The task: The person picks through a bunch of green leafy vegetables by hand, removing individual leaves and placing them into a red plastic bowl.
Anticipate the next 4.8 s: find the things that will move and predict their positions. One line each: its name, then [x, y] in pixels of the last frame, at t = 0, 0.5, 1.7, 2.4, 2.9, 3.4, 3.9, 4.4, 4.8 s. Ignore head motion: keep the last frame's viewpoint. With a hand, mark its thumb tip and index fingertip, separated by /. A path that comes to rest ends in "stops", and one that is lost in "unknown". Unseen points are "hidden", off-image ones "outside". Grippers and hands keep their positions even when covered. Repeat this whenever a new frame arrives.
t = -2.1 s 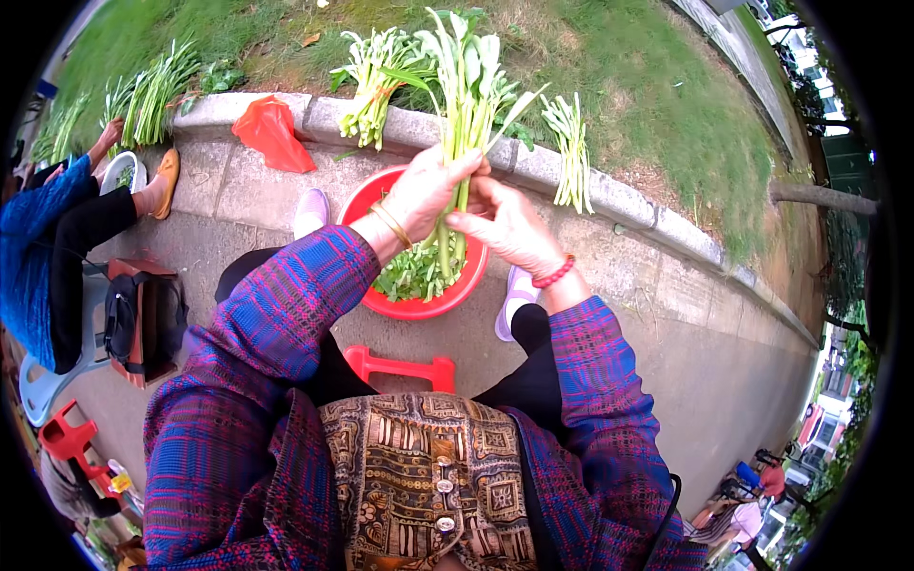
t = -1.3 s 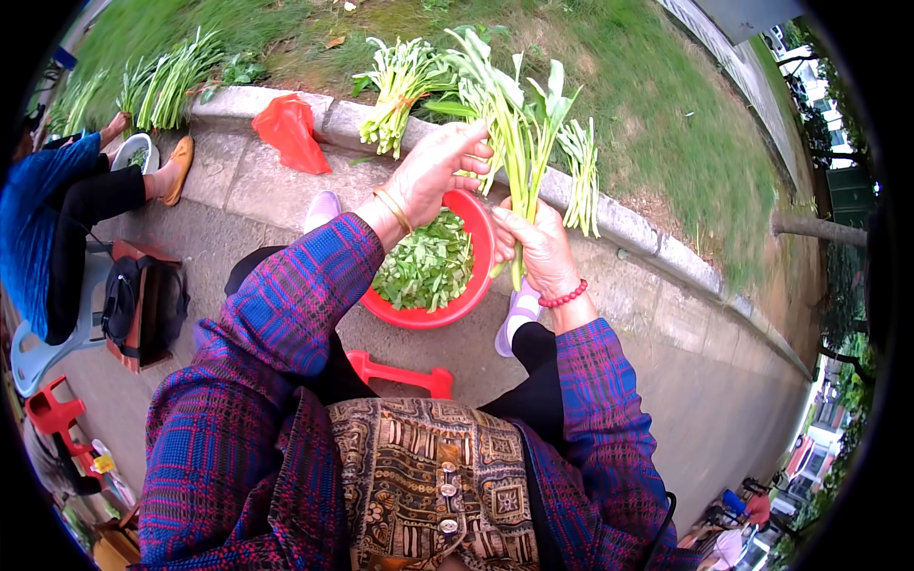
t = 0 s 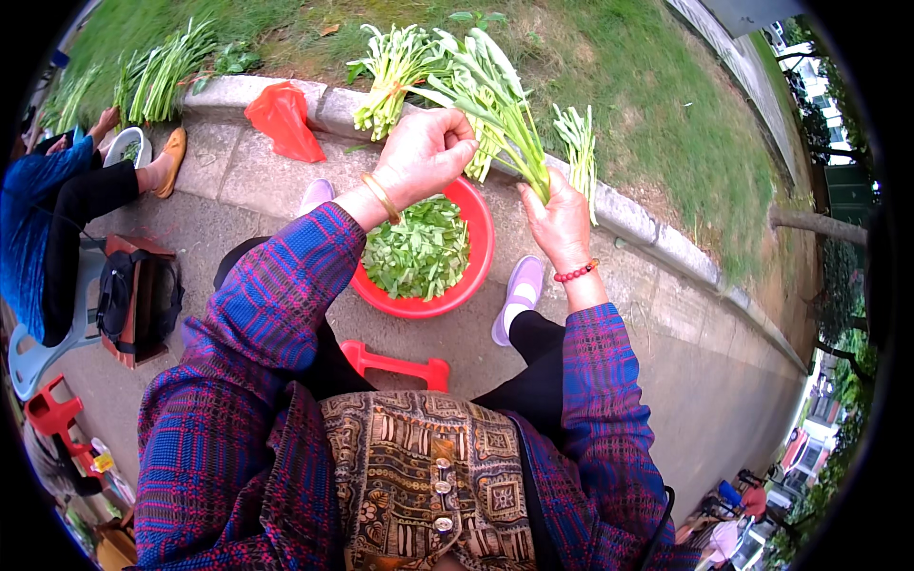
bunch of leafy green stalks: [514, 131] [528, 134] [515, 132] [509, 162] [528, 143] [572, 134] [574, 126] [538, 129] [535, 135]
left hand: [468, 145]/[465, 148] [510, 177]/[505, 177] [428, 97]/[429, 82] [430, 121]/[424, 119] [436, 105]/[432, 105] [470, 194]/[456, 179] [447, 69]/[451, 77] [386, 16]/[406, 24] [402, 29]/[410, 33]
right hand: [522, 186]/[535, 182] [515, 188]/[518, 178] [553, 186]/[563, 181] [548, 200]/[559, 194] [553, 187]/[566, 181] [562, 174]/[553, 181] [570, 188]/[545, 201] [546, 203]/[522, 221] [540, 200]/[519, 217]

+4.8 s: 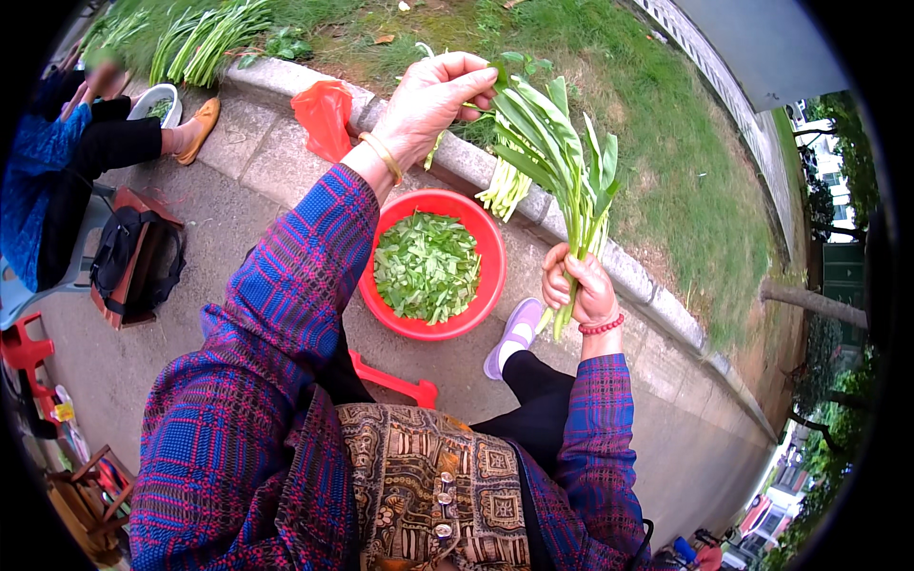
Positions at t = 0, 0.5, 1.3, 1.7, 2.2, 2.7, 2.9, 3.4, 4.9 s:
bunch of leafy green stalks: [578, 196] [581, 196] [589, 199] [573, 194] [623, 212] [629, 208] [617, 203] [513, 190] [550, 188]
left hand: [490, 73]/[495, 78] [492, 84]/[494, 90] [509, 138]/[511, 132] [495, 121]/[488, 119] [482, 143]/[475, 143] [494, 241]/[494, 225] [534, 231]/[535, 205] [534, 208]/[540, 205] [517, 145]/[512, 145]
right hand: [572, 255]/[549, 266] [578, 251]/[552, 264] [578, 243]/[554, 255] [570, 244]/[548, 254] [614, 237]/[590, 244] [620, 242]/[592, 252] [602, 249]/[574, 255] [499, 261]/[511, 243] [553, 247]/[562, 247]

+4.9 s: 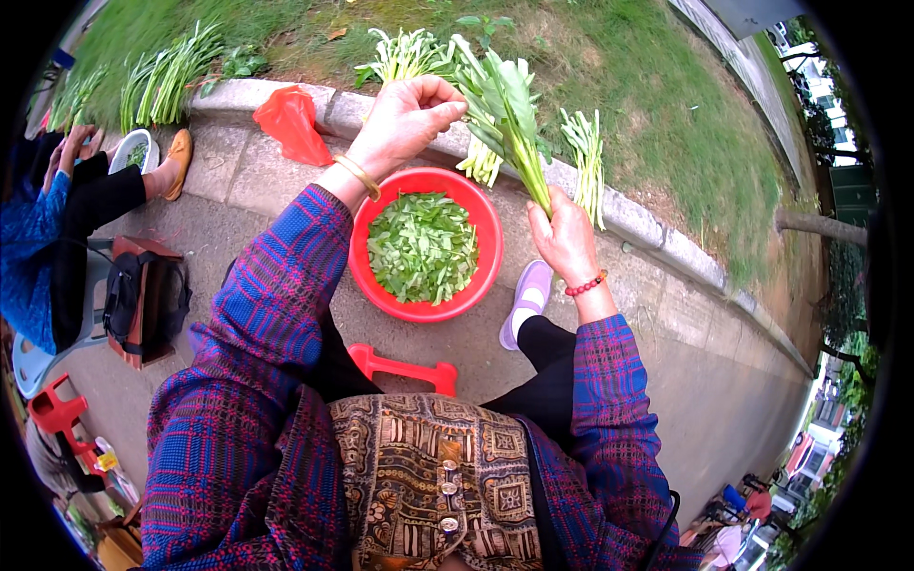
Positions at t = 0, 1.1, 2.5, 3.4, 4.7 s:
bunch of leafy green stalks: [518, 143] [537, 135] [529, 158] [586, 142] [568, 159]
left hand: [465, 105]/[461, 107] [429, 83]/[426, 96] [434, 67]/[440, 73] [464, 165]/[466, 160] [460, 79]/[463, 83]
right hand: [533, 205]/[544, 204] [562, 200]/[573, 197] [545, 214]/[549, 211] [580, 196]/[561, 204] [576, 216]/[554, 230]

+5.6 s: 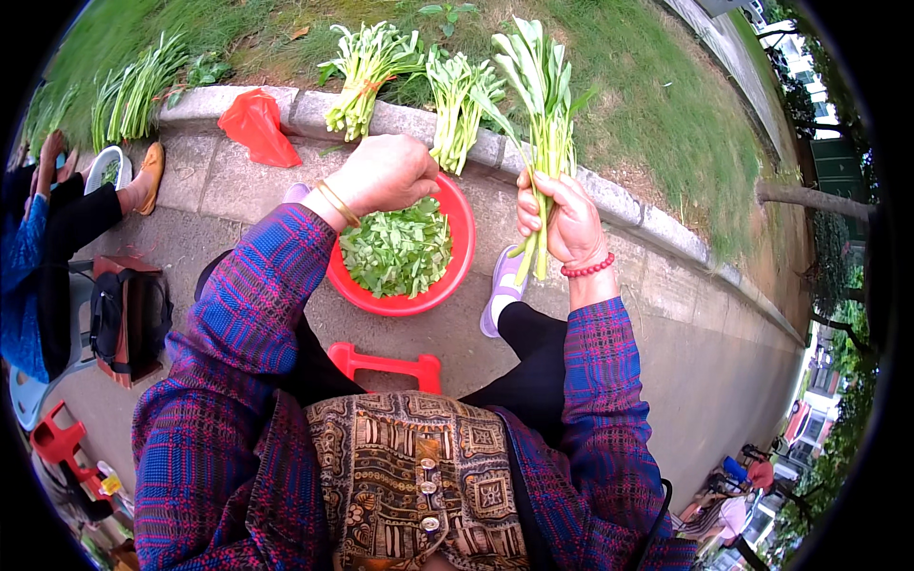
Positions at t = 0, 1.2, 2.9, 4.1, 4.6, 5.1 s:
bunch of leafy green stalks: [548, 143] [427, 148] [465, 146] [467, 155] [468, 160] [449, 143]
left hand: [428, 188]/[417, 179] [460, 163]/[471, 173] [476, 169]/[474, 180] [475, 182]/[479, 186] [476, 186]/[482, 188] [462, 139]/[484, 149]
right hand: [540, 173]/[524, 185] [448, 212]/[459, 193] [534, 175]/[533, 171] [516, 176]/[516, 173] [507, 185]/[509, 185] [453, 224]/[441, 222]

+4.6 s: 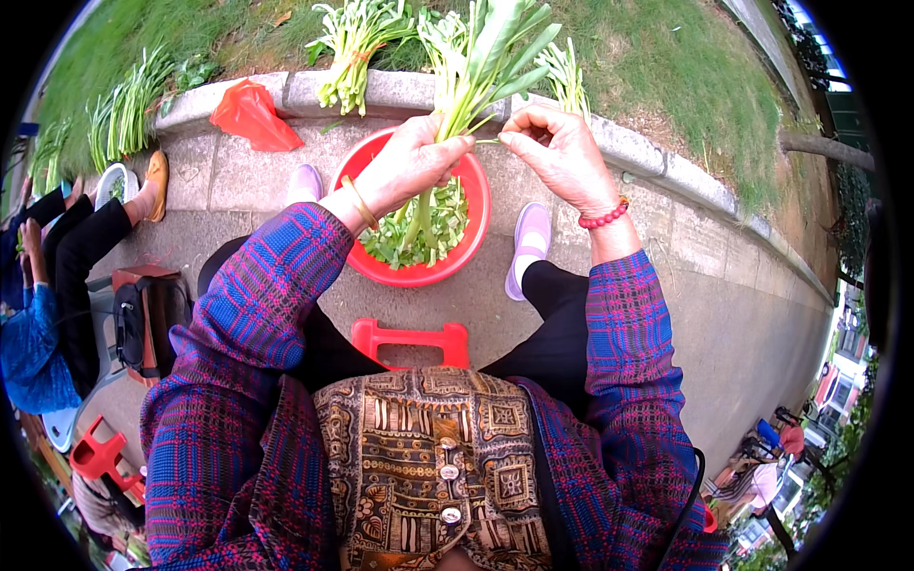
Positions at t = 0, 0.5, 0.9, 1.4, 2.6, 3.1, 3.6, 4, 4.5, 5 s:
bunch of leafy green stalks: [458, 114] [429, 97] [439, 94] [449, 109] [463, 135] [466, 132] [471, 133] [475, 134] [461, 129] [453, 124]
left hand: [470, 141]/[478, 143] [443, 91]/[471, 99] [456, 116]/[474, 104] [472, 139]/[479, 134] [476, 148]/[502, 140] [477, 147]/[504, 138] [482, 161]/[502, 152] [487, 169]/[503, 160] [477, 161]/[487, 154] [466, 160]/[476, 150]
right hand: [504, 137]/[507, 136] [445, 184]/[434, 184] [438, 176]/[438, 179] [516, 121]/[516, 112] [546, 106]/[540, 95] [556, 106]/[551, 96] [570, 96]/[561, 85] [547, 124]/[545, 114] [529, 120]/[529, 122] [549, 104]/[543, 112]

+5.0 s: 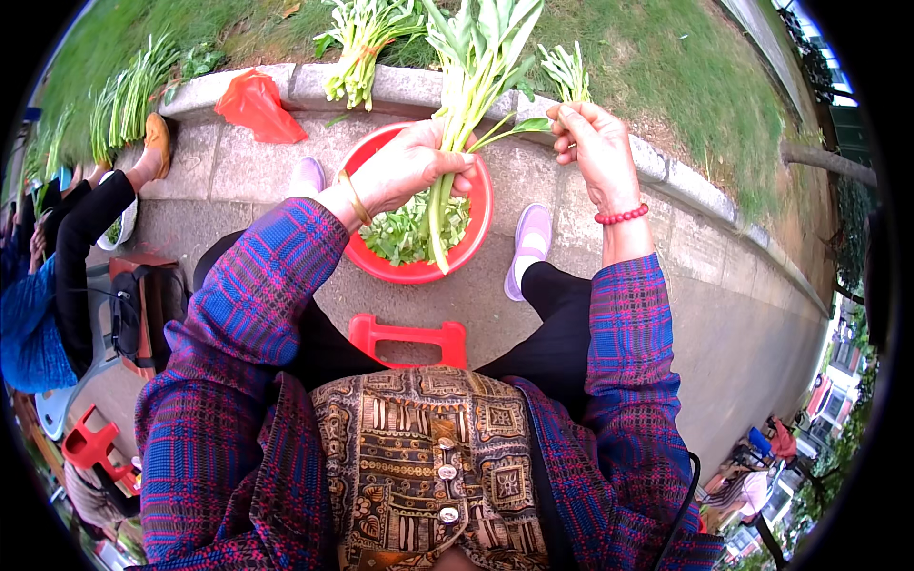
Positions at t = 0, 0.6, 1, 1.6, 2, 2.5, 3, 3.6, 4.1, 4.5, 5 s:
bunch of leafy green stalks: [460, 123] [459, 128] [461, 126] [450, 126] [450, 127] [453, 132] [452, 127] [457, 126] [442, 94] [433, 89] [444, 100]
left hand: [472, 159]/[482, 150] [467, 169]/[478, 157] [469, 163]/[476, 155] [458, 164]/[467, 153] [460, 167]/[469, 157] [461, 171]/[475, 156] [461, 166]/[469, 159] [468, 159]/[478, 150] [465, 116]/[477, 103] [456, 101]/[470, 83] [469, 119]/[482, 94]
right hand: [556, 107]/[549, 115] [520, 136]/[516, 138] [537, 110]/[534, 117] [528, 118]/[525, 130] [543, 124]/[535, 124] [505, 136]/[504, 134] [531, 125]/[524, 133] [574, 98]/[572, 100] [444, 171]/[431, 175] [442, 176]/[434, 181] [440, 182]/[434, 184]

